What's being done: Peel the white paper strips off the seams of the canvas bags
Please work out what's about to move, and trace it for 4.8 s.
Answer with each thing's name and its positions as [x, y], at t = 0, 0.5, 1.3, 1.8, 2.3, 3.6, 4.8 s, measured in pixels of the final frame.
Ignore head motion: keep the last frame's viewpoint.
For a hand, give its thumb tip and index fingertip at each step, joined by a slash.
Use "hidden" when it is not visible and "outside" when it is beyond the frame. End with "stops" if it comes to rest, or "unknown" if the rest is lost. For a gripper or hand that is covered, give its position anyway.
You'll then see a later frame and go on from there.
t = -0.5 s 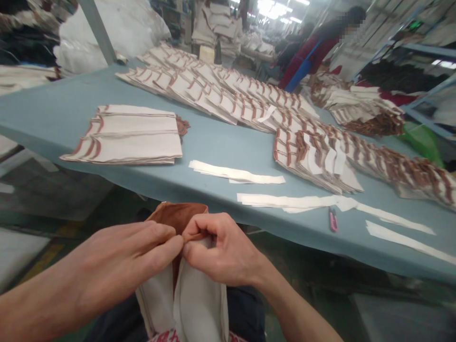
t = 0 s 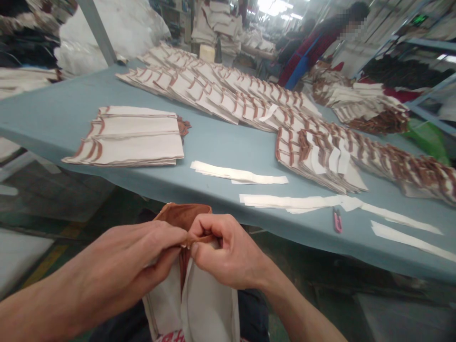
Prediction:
cream canvas bag with brown lining: [192, 283] [185, 286] [193, 289] [204, 281] [179, 263] [177, 272] [156, 286]
left hand: [167, 244]/[184, 250] [173, 246]/[160, 263] [193, 255]/[163, 280] unknown
right hand: [194, 255]/[200, 255] [199, 256]/[199, 262] [200, 257]/[197, 268] [236, 239]/[242, 247] [194, 310]/[234, 256] [190, 255]/[193, 255] [167, 263]/[174, 276]

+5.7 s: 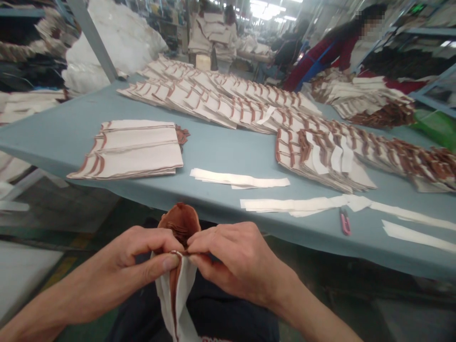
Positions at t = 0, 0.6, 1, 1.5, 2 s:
cream canvas bag with brown lining: [178, 280] [170, 291] [169, 301] [171, 296] [190, 284]
left hand: [181, 254]/[168, 276] [176, 261]/[158, 285] [175, 266]/[156, 288] [172, 268]/[155, 287] unknown
right hand: [189, 253]/[189, 263] [185, 254]/[193, 272] [186, 249]/[190, 271] [192, 260]/[191, 266] [189, 235]/[189, 243]

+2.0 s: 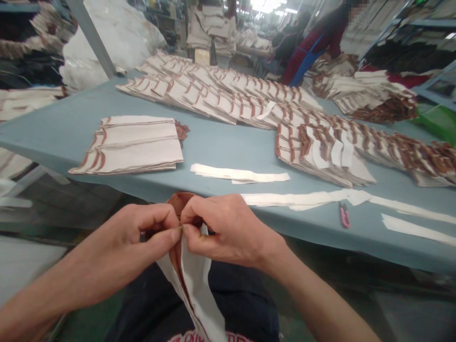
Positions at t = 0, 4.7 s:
cream canvas bag with brown lining: [191, 271] [210, 240]
white paper strip: [318, 151] [182, 205]
right hand: [190, 225]/[189, 233] [205, 208]/[207, 217]

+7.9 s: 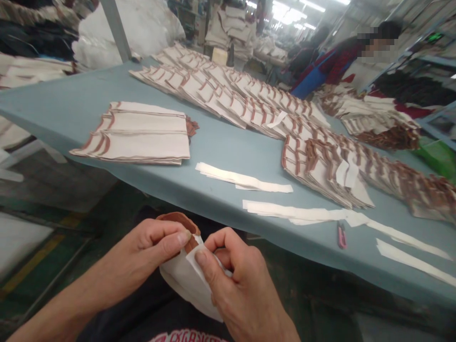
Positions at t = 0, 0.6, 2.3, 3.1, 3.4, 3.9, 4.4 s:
cream canvas bag with brown lining: [185, 271] [177, 270] [177, 264] [180, 272] [179, 269] [169, 233] [173, 286]
white paper strip: [202, 263] [193, 257] [202, 252] [201, 253] [197, 259] [195, 288] [196, 302]
left hand: [194, 238]/[183, 271] [194, 242]/[166, 270] unknown
right hand: [195, 249]/[200, 261] [193, 244]/[195, 258] [196, 241]/[196, 253] [193, 242]/[192, 252] [188, 244]/[193, 258] [174, 257]/[190, 259] [187, 259]/[192, 264]

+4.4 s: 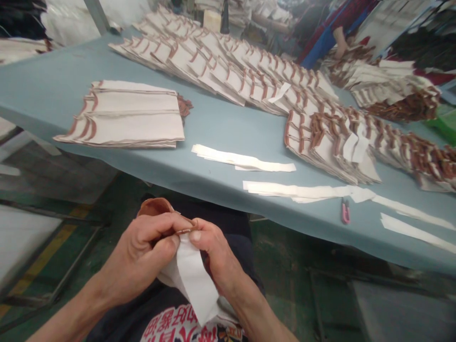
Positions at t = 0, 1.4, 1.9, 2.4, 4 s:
cream canvas bag with brown lining: [171, 266] [195, 243] [186, 249] [186, 242] [190, 238]
white paper strip: [195, 279] [191, 288] [183, 295] [190, 291] [188, 283]
left hand: [180, 235]/[193, 248] [168, 231]/[184, 240] [171, 246]/[190, 253] [173, 236]/[183, 237] unknown
right hand: [183, 239]/[191, 245] [195, 235]/[189, 246] [188, 253]/[193, 253] [198, 250]/[199, 252] [195, 239]/[207, 255]

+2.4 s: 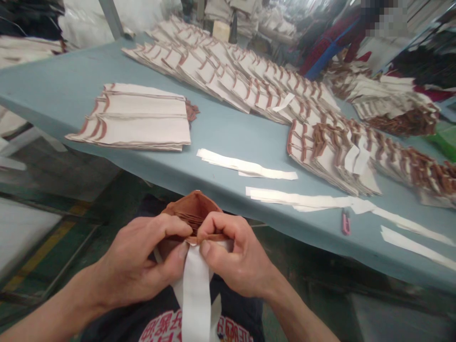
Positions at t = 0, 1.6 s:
right hand: [204, 254]/[206, 256] [203, 243]/[215, 259]

